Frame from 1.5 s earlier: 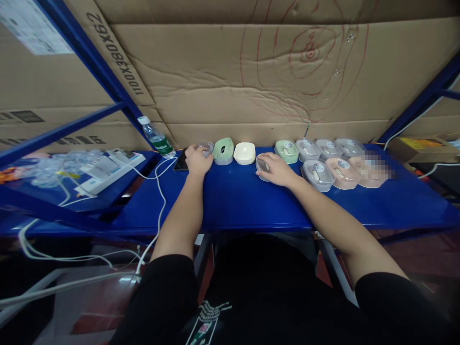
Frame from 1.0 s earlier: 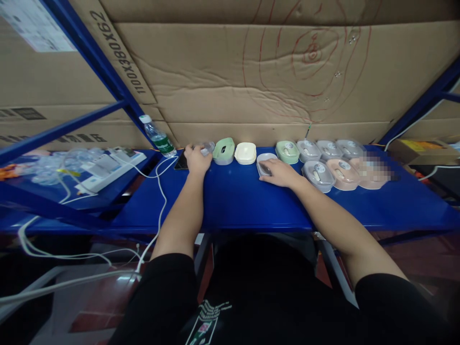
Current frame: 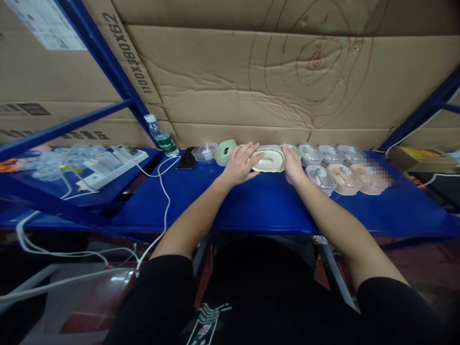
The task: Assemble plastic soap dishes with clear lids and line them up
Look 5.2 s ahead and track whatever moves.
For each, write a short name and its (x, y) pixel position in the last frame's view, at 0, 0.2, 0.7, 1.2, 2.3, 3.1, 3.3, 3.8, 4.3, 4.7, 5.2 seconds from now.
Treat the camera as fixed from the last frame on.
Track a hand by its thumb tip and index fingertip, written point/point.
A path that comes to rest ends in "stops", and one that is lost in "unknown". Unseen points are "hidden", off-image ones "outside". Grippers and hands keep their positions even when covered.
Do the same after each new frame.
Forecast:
gray soap dish base: (270, 150) (272, 163) (267, 155) (275, 150) (270, 153) (269, 154) (269, 154) (269, 154) (272, 150) (241, 129) (226, 149)
cream soap dish tray: (268, 161) (267, 157) (259, 159) (239, 136) (228, 147) (250, 153) stops
green soap dish base: (293, 150) (293, 150) (293, 150) (293, 150) (293, 150) (293, 150) (293, 150) (293, 150) (293, 150) (293, 150) (285, 160)
left hand: (259, 173)/(262, 154) (260, 175)/(262, 153) (263, 179)/(260, 148) (247, 156)/(235, 136) (228, 150)/(228, 148) (251, 166)/(253, 162) (252, 164)/(252, 160) (247, 161)/(251, 159) (264, 172)/(264, 159) (238, 150)/(240, 149) (224, 155)/(226, 152)
right hand: (287, 140)/(270, 148) (288, 139)/(270, 146) (263, 167)/(265, 140) (275, 150)/(269, 144) (270, 153)/(266, 147) (269, 156)/(266, 147) (269, 156)/(265, 148) (269, 156)/(266, 148) (277, 148)/(267, 145) (266, 163)/(272, 148) (268, 170)/(274, 150)

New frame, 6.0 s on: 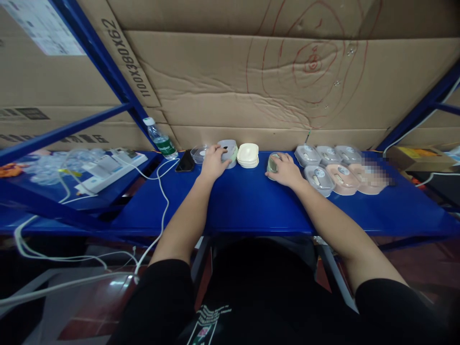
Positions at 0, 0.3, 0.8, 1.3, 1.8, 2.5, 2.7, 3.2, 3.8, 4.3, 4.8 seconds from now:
green soap dish base: (276, 166) (276, 166) (276, 166) (276, 166) (275, 166) (276, 166) (274, 165) (270, 159) (271, 171) (263, 165) (264, 170)
clear plastic lid: (277, 161) (278, 161) (278, 161) (278, 162) (277, 161) (277, 161) (275, 161) (269, 167) (274, 173) (270, 169) (293, 144)
left hand: (229, 161)/(227, 153) (230, 162)/(227, 152) (231, 161)/(229, 154) (231, 159)/(230, 155) (229, 157)/(231, 156) (233, 157)/(232, 155) (236, 156)/(235, 152) (259, 177)/(265, 158) (260, 177)/(259, 149) (257, 169)/(254, 152) (257, 176)/(255, 153)
right hand: (266, 174)/(271, 157) (266, 174)/(271, 157) (266, 174)/(271, 157) (266, 174)/(271, 157) (266, 174)/(271, 157) (266, 174)/(271, 156) (268, 171)/(271, 154) (277, 150)/(272, 145) (290, 144)/(266, 148) (272, 160)/(270, 143) (289, 143)/(309, 133)

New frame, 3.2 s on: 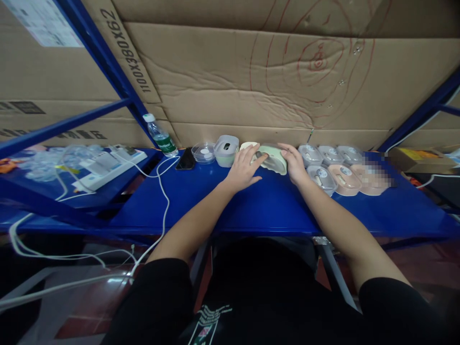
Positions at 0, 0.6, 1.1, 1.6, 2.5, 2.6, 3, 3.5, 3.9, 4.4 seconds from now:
green soap dish base: (272, 158) (273, 170) (266, 164) (267, 170) (271, 188) stops
clear plastic lid: (272, 166) (277, 172) (272, 169) (295, 143) (278, 152) (275, 156) (269, 159) (196, 134) (202, 150) (204, 149)
cream soap dish tray: hidden (270, 157) (266, 154) (265, 158) (271, 178) stops
left hand: (260, 177)/(267, 157) (262, 176)/(262, 148) (259, 169)/(256, 150) (259, 175)/(257, 152) (259, 169)/(256, 158) (256, 164)/(251, 148) (256, 165)/(254, 160) (199, 142)/(192, 138) (203, 151)/(196, 148) (189, 154)/(187, 152)
right hand: (280, 149)/(274, 144) (294, 143)/(269, 147) (275, 159)/(272, 142) (292, 142)/(312, 132) (289, 145)/(290, 139) (286, 147)/(285, 141) (285, 148)/(279, 138) (276, 151)/(284, 134) (274, 152)/(283, 135) (274, 153)/(281, 137)

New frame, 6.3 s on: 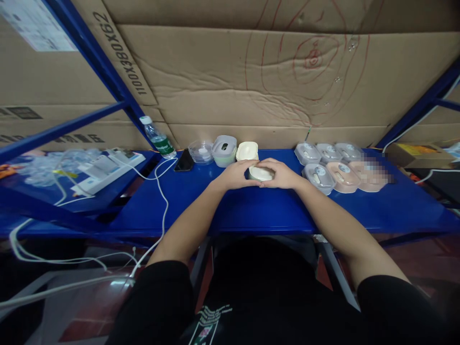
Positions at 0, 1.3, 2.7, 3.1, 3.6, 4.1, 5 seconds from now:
green soap dish base: (261, 180) (258, 173) hidden (221, 142) stops
cream soap dish tray: (261, 172) (270, 161) (276, 158) (275, 157) (275, 158) (274, 159) (249, 151)
left hand: (261, 185)/(260, 163) (253, 173)/(250, 151) unknown
right hand: (259, 188)/(253, 167) (271, 158)/(264, 153) (284, 145)/(266, 150) (283, 145)/(267, 149) (281, 147)/(266, 153) (283, 145)/(268, 147) (260, 167)/(256, 160)

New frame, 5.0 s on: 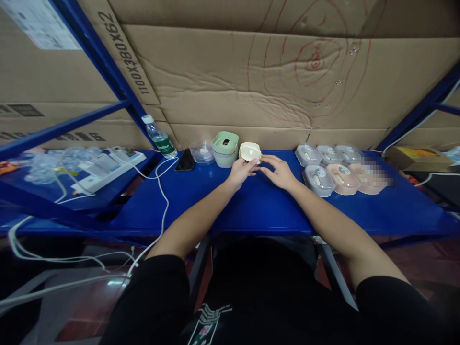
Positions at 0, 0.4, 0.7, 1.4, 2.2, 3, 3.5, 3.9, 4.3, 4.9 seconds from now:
gray soap dish base: (318, 183) (318, 183) (318, 183) (300, 170) (266, 182) (266, 179) (266, 179) (266, 179) (264, 178) (269, 163)
clear plastic lid: (318, 176) (318, 176) (318, 176) (298, 166) (265, 172) (259, 142) (196, 141) (202, 149) stops
left hand: (259, 158)/(257, 157) (252, 154)/(252, 163) (254, 160)/(253, 164) (261, 168)/(259, 170) (260, 188)/(258, 161) (247, 157)/(243, 155) (197, 149)/(199, 144) (204, 154)/(205, 144) (201, 148)/(194, 132) (263, 177)/(263, 160)
right hand: (261, 168)/(257, 161) (259, 175)/(255, 159) (258, 176)/(255, 160) (265, 180)/(262, 163) (267, 183)/(262, 162) (292, 136)/(280, 142) (270, 156)/(270, 154) (269, 159)/(269, 156) (266, 194)/(259, 170) (271, 162)/(265, 161)

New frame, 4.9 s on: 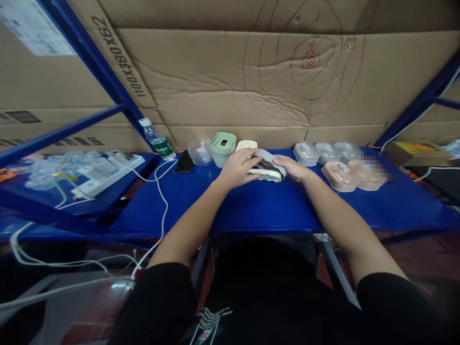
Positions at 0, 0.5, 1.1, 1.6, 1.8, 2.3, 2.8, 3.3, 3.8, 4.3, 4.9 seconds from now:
gray soap dish base: (268, 162) (270, 158) (265, 148) (216, 128) (223, 134) (224, 137) stops
cream soap dish tray: (264, 174) (252, 191) (252, 191) (252, 191) (251, 191) (248, 181) (252, 164) (255, 155) (258, 149) (253, 146) (249, 147)
left hand: (262, 177)/(262, 160) (257, 174)/(259, 162) (261, 171)/(264, 168) (215, 146)/(217, 142) (217, 147)/(219, 141) (226, 150)/(223, 143) (254, 167)/(251, 161) (253, 164)/(252, 161) (254, 168)/(253, 157) (249, 165)/(245, 155) (254, 171)/(254, 153)
right hand: (269, 162)/(264, 161) (276, 149)/(265, 157) (273, 147)/(256, 152) (251, 195)/(245, 172) (254, 203)/(244, 176) (255, 199)/(247, 187) (261, 170)/(259, 171) (260, 164)/(257, 164) (259, 166)/(259, 151) (253, 170)/(256, 149) (255, 172)/(258, 148)

